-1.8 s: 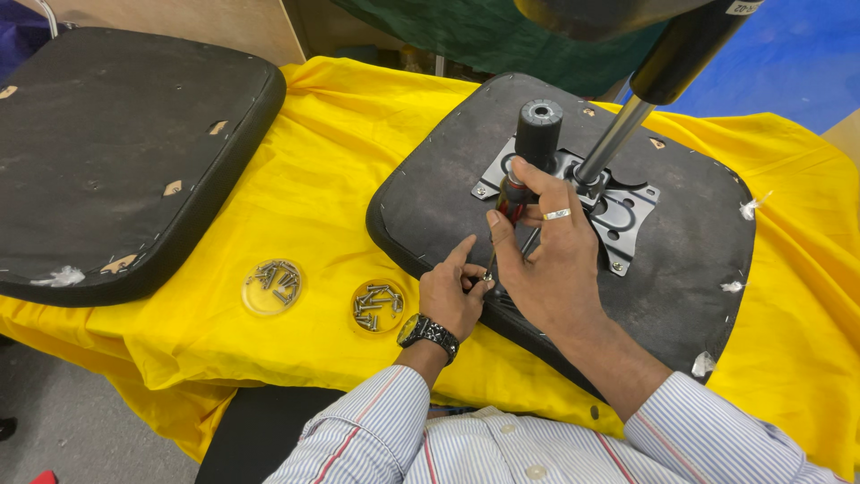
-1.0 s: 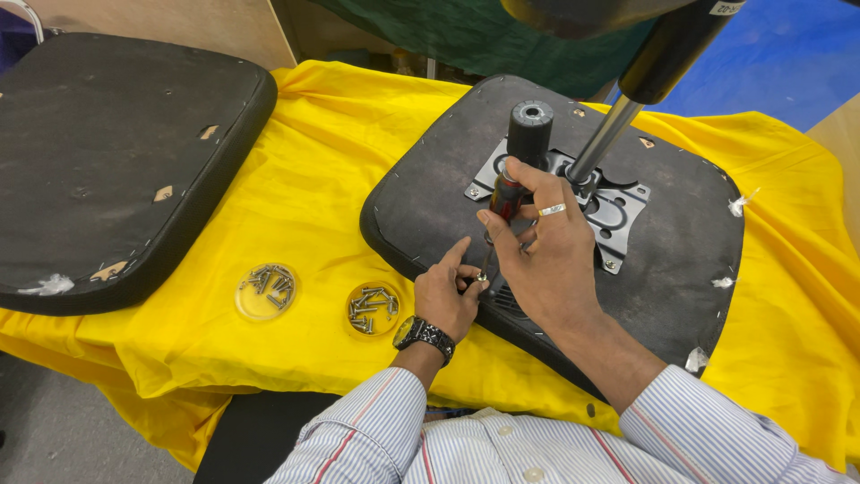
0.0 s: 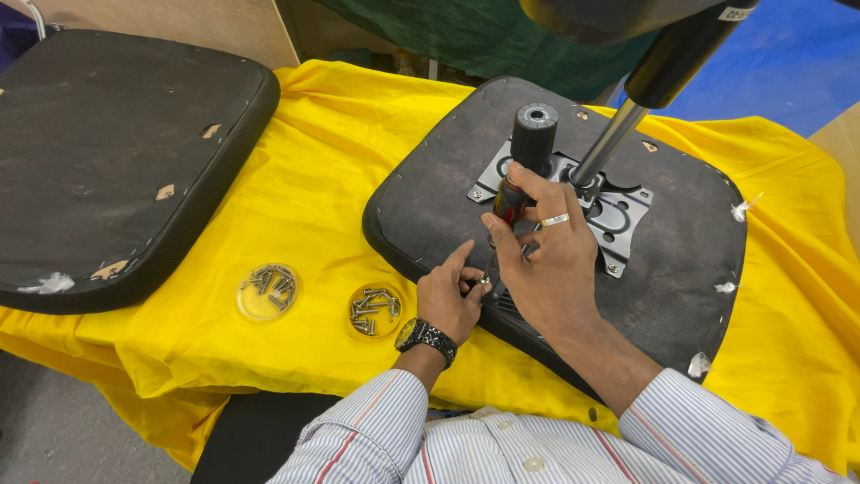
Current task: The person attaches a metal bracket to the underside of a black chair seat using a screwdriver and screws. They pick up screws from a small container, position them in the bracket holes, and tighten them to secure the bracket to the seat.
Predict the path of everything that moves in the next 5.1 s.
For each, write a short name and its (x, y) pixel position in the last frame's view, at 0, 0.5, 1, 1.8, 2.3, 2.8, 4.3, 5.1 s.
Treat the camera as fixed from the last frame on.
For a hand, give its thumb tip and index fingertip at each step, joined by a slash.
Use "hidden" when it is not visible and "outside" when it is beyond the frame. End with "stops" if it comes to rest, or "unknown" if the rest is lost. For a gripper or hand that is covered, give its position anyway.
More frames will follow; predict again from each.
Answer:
left hand: (486, 289)/(472, 242) (487, 289)/(473, 242) (486, 288)/(473, 240) (488, 290)/(479, 280) stops

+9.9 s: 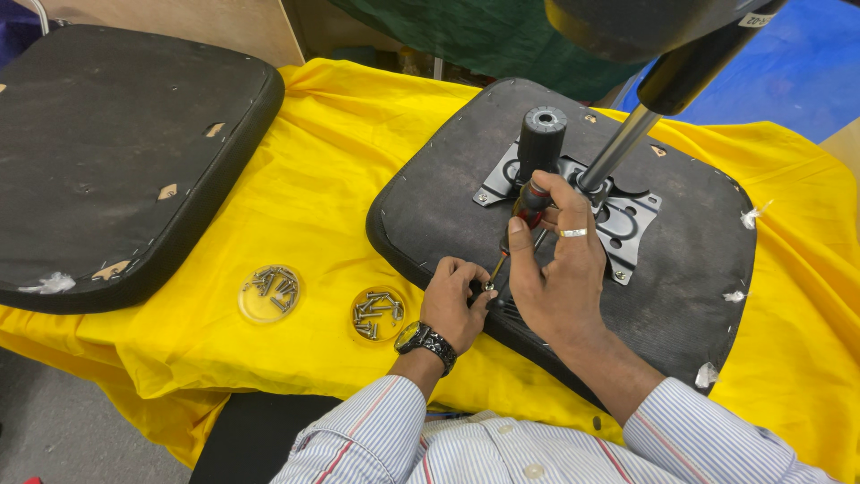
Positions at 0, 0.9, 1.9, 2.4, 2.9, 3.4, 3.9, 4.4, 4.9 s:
red and black screwdriver: (524, 221) (515, 224) (507, 223) (506, 223) (514, 224) (520, 221) (523, 220) (521, 221) (516, 224)
right hand: (514, 223)/(540, 177) (498, 229)/(527, 181) (494, 230)/(516, 181) (497, 229)/(515, 180) (501, 231)/(524, 183) (508, 229)/(528, 176) (510, 225)/(534, 175) (510, 229)/(536, 176) (502, 231)/(531, 180)

